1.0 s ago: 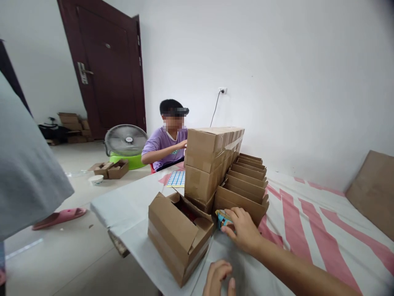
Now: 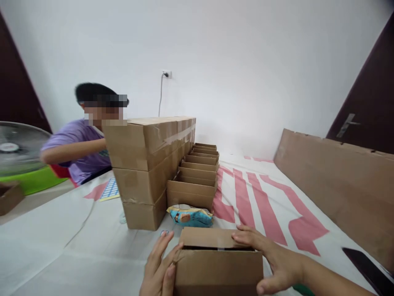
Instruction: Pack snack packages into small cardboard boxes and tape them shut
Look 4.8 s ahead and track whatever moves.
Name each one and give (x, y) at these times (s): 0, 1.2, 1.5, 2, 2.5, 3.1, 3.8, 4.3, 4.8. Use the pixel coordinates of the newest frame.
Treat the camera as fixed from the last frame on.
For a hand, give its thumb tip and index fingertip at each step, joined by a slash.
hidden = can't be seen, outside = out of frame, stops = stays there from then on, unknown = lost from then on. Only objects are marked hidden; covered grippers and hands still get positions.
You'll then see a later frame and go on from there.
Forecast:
small cardboard box: (217, 263) (223, 271) (225, 271) (226, 273) (224, 272) (225, 271) (227, 275) (224, 272) (229, 275)
green utility knife: (303, 289) (294, 260) (247, 227) (231, 232) (283, 256) (294, 291) stops
left hand: (172, 266)/(179, 248) (182, 265)/(187, 236) (183, 266)/(186, 236) (182, 265)/(185, 236) (184, 267)/(195, 251) (184, 270)/(196, 255) (186, 270)/(198, 250) (186, 269)/(196, 249) (195, 294)/(199, 268)
right hand: outside/(236, 242) (291, 261)/(282, 253) (254, 228)/(242, 222) (219, 250)/(213, 254) (286, 252)/(277, 253) (276, 245)/(270, 236) (236, 239)/(238, 246) outside outside

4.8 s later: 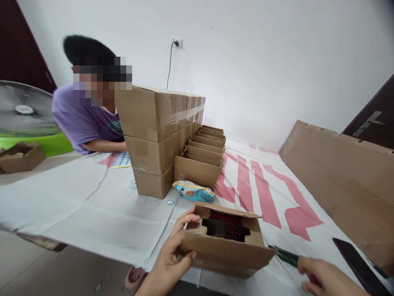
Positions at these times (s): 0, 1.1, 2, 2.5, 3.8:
small cardboard box: (227, 241) (231, 244) (230, 241) (227, 233) (224, 222)
red snack packet: (227, 228) hidden (215, 221) (215, 225) (224, 146)
left hand: (196, 250)/(201, 232) (197, 251)/(201, 235) (192, 242)/(188, 239) (187, 241)/(189, 236) (219, 143)/(215, 139)

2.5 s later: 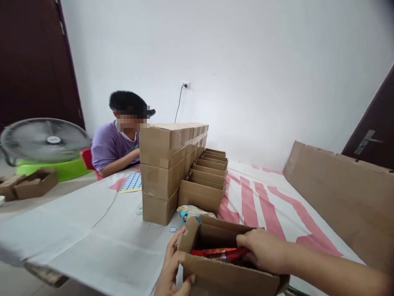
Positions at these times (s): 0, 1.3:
small cardboard box: (233, 263) (230, 251)
red snack packet: (220, 253) (226, 169)
left hand: (192, 271)/(194, 265) (222, 167)/(218, 162)
right hand: (248, 257)/(243, 257) (239, 167)/(243, 168)

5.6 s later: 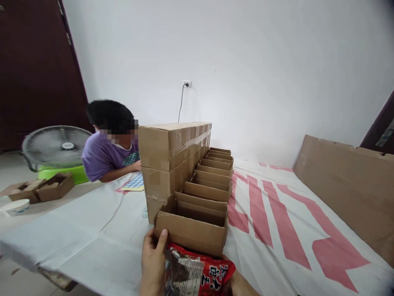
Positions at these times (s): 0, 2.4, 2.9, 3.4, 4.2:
small cardboard box: (192, 226) (212, 213) (213, 214) (212, 214) (206, 205)
red snack packet: (197, 275) (205, 249) stops
small open cardboard box: (206, 192) hidden hidden (207, 172) (207, 172)
left hand: (165, 227)/(161, 225) (189, 225)/(181, 218) (191, 225)/(183, 217) (188, 226)/(181, 221) (189, 227)/(183, 221)

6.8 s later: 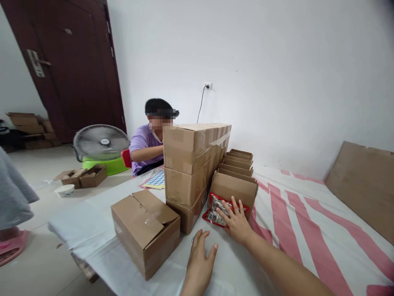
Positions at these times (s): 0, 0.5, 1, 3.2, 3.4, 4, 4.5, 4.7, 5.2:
green utility knife: hidden hidden hidden outside (300, 264) (254, 241) (279, 232) (290, 239) (313, 254)
small taped cardboard box: (147, 229) (147, 229) (142, 229) (260, 293) (263, 295) outside outside outside outside
left hand: (210, 245)/(209, 234) (198, 242)/(203, 239) (141, 277)/(149, 270) (223, 269)/(228, 244) (224, 273)/(229, 245) (224, 272)/(229, 241) (223, 271)/(228, 246) (224, 273)/(229, 246) (227, 272)/(231, 247)
right hand: (224, 226)/(216, 209) (211, 220)/(210, 209) (146, 268)/(149, 230) outside/(336, 275) (309, 268)/(287, 248) (236, 262)/(224, 247) (266, 277)/(256, 268) (274, 278)/(266, 273) (301, 284)/(287, 279)

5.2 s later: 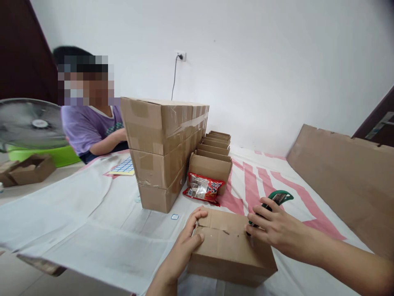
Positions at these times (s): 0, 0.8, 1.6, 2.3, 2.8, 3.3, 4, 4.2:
green utility knife: (268, 209) (298, 220) (296, 242) (294, 260) stops
small taped cardboard box: (230, 245) (231, 244) (231, 243) (226, 242) (232, 243) (228, 242) (231, 238) (231, 236)
left hand: (202, 234)/(206, 215) (202, 233)/(206, 216) (202, 230)/(206, 214) (204, 226)/(205, 212) (205, 224)/(200, 206) (204, 249)/(200, 252) (207, 261)/(201, 267) (205, 256)/(202, 265)
right hand: (257, 230)/(248, 229) (292, 228)/(271, 221) (255, 234)/(246, 239) outside (309, 261)/(313, 266) (279, 239)/(269, 242) (257, 243)/(257, 227) (256, 238)/(253, 214)

